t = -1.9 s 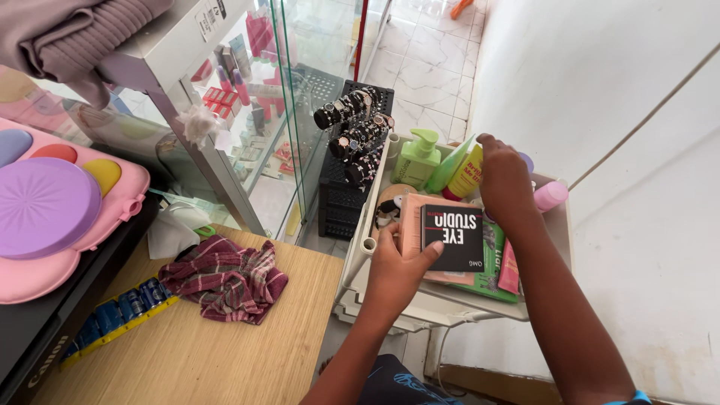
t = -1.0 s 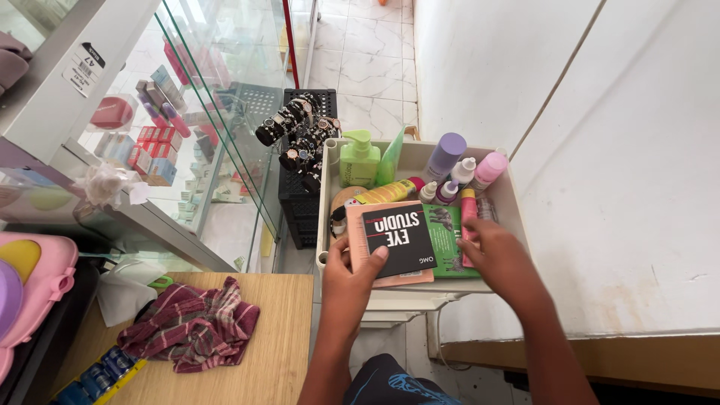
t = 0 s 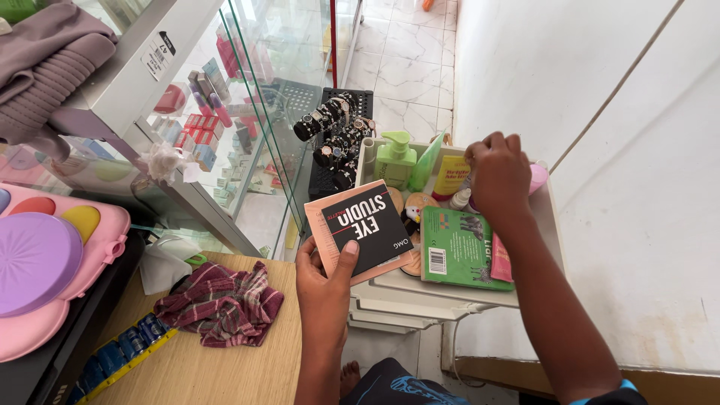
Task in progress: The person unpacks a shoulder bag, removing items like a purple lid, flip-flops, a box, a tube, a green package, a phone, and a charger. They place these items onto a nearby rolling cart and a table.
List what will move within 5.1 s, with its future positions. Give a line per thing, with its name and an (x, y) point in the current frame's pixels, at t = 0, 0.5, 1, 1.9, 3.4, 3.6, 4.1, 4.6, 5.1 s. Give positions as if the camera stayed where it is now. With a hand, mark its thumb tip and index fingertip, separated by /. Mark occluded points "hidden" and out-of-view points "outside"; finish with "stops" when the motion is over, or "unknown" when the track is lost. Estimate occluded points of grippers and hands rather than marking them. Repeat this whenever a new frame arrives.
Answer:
black Eye Studio box stacked on peach box: (361, 232) (366, 232) (371, 225) (385, 229) (381, 228) (382, 227) (388, 229) (389, 230) (395, 232)
yellow tube with magenta cap: (451, 177) (447, 170) (453, 158) stops
pink tube with yellow cap: (501, 259) (501, 259) (501, 259) (501, 259) (523, 199) (517, 187) (509, 187) stops
brown bottle with white cap: (528, 234) (528, 234) (528, 234) (528, 234) (528, 234) (528, 234) (528, 234) (528, 234) (508, 224)
left hand: (351, 245)/(324, 234) (355, 246)/(329, 233) (361, 239)/(336, 226) (373, 242)/(347, 227) (372, 240)/(345, 226) (373, 240)/(346, 226) (376, 240)/(349, 225) (378, 241)/(354, 227) (385, 244)/(361, 226)
right hand: (474, 160)/(471, 158) (468, 156)/(468, 148) (506, 218)/(518, 211) (511, 258)/(528, 245) (557, 197)/(539, 184) (537, 181)/(520, 167) (525, 179)/(502, 169) (529, 243)/(538, 228) (502, 281)/(509, 262)

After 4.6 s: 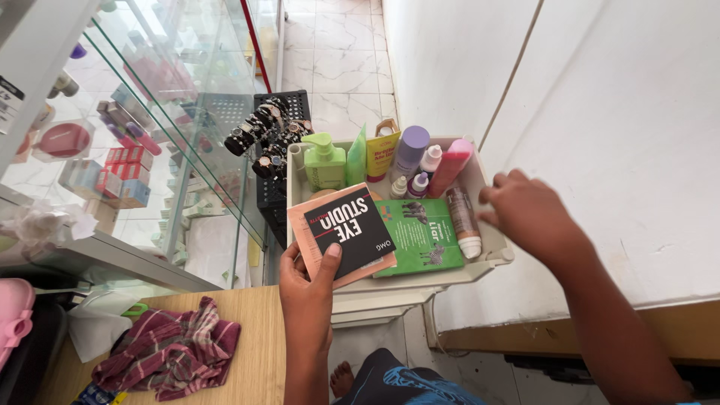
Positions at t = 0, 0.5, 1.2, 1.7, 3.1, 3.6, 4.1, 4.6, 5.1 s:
black Eye Studio box stacked on peach box: (343, 234) (349, 235) (354, 234) (351, 235) (333, 232) (331, 235) (326, 234) (325, 234) (332, 234)
brown bottle with white cap: (464, 222) (456, 207) (461, 210) (464, 207) (470, 180) stops
left hand: (333, 248)/(309, 236) (339, 249)/(315, 235) (342, 249)/(316, 235) (339, 249)/(313, 236) (323, 248)/(297, 238) stops
right hand: (482, 221)/(489, 205) (467, 261)/(470, 241) (479, 249)/(477, 237) (474, 225)/(490, 224) (408, 292)/(403, 248) (386, 278)/(390, 256) (385, 282)/(374, 234) (388, 272)/(383, 231) (409, 261)/(400, 234)

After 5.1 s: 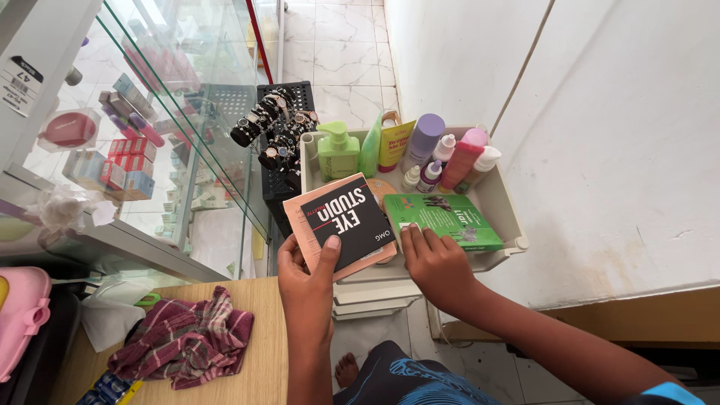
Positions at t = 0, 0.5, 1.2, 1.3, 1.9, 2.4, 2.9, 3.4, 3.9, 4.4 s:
black Eye Studio box stacked on peach box: (342, 226) (341, 228) (307, 238) (303, 242) (315, 244) (346, 270) (348, 296) (408, 263) (447, 230) (446, 229)
flat green box: (443, 223) (449, 223) (448, 247) stops
peach penguin flip-flop: hidden hidden (381, 221) (380, 222) (379, 225) (365, 231) stops
left hand: (332, 240)/(305, 231) (331, 241)/(305, 230) (297, 255)/(274, 248) (294, 259)/(270, 252) (304, 261)/(282, 251) (330, 287)/(308, 269) (329, 313)/(313, 296) (388, 269)/(363, 253) (436, 232)/(411, 224) (440, 233)/(417, 226)
right hand: (418, 253)/(410, 227) (419, 259)/(410, 231) (382, 223)/(389, 205) (381, 220)/(389, 208) (386, 219)/(384, 207) (401, 244)/(380, 232) (365, 294)/(359, 268) (428, 260)/(421, 239) (469, 223)/(464, 218) (464, 222)/(470, 226)

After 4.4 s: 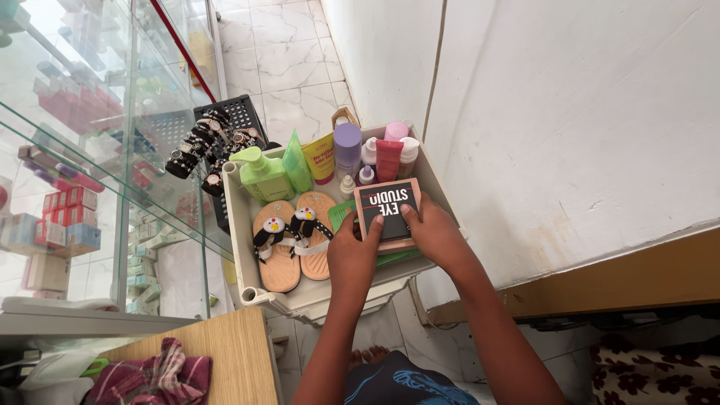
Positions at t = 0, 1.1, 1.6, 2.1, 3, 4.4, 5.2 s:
left hand: (380, 217)/(361, 214) (357, 232)/(343, 224) (265, 314)/(270, 305) outside outside outside outside
right hand: (405, 204)/(413, 208) (428, 217)/(430, 201) (321, 282)/(303, 274) outside outside outside outside

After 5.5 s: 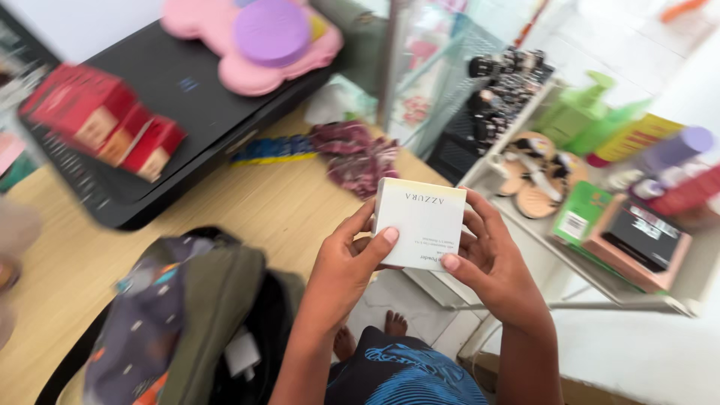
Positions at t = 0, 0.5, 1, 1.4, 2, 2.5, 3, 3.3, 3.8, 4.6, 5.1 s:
olive green shoulder bag: (191, 326) (191, 326) (191, 326) (191, 326) (191, 326) (191, 326) (191, 326) (191, 326) (191, 326) (191, 326) (192, 384)
white Azzura powder box: (419, 225) (553, 192) (507, 218) (488, 218) (487, 213) (483, 197) (478, 193) (479, 205) stops
left hand: (393, 230)/(386, 199) (487, 220)/(470, 209) (473, 236)/(462, 221) (459, 230)/(453, 224) (464, 225)/(462, 216) (465, 243)/(466, 232) (462, 238)/(465, 231) (465, 237)/(467, 230) (459, 219)/(464, 212) (334, 351)/(337, 335) outside
right hand: (444, 262)/(458, 191) (525, 246)/(544, 203) (483, 262)/(517, 227) (470, 251)/(496, 228) (474, 235)/(503, 213) (480, 207)/(507, 187) (475, 200)/(504, 181) (479, 208)/(496, 192) (467, 246)/(468, 237) (394, 286)/(376, 280) (217, 392)/(193, 397)

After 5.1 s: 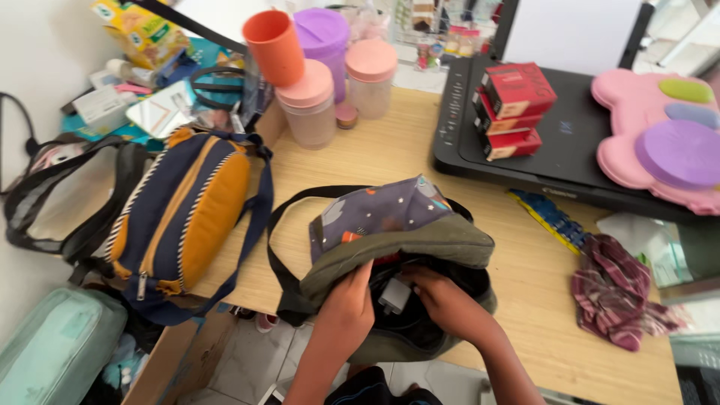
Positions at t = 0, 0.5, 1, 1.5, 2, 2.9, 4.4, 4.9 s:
olive green shoulder bag: (396, 270) (383, 248) (394, 255) (392, 265) (412, 269) (412, 269) hidden hidden
rose-gold box with dark side: hidden hidden (367, 245) (403, 271) (547, 327) outside outside outside
left hand: (366, 287)/(369, 251) (340, 245)/(342, 219) (342, 236)/(340, 209) (346, 230)/(362, 236) (436, 243)/(471, 237) outside outside outside
right hand: (415, 292)/(401, 277) (374, 250)/(371, 211) (365, 267)/(368, 220) (399, 299)/(414, 244) (546, 363)/(561, 312) outside outside outside

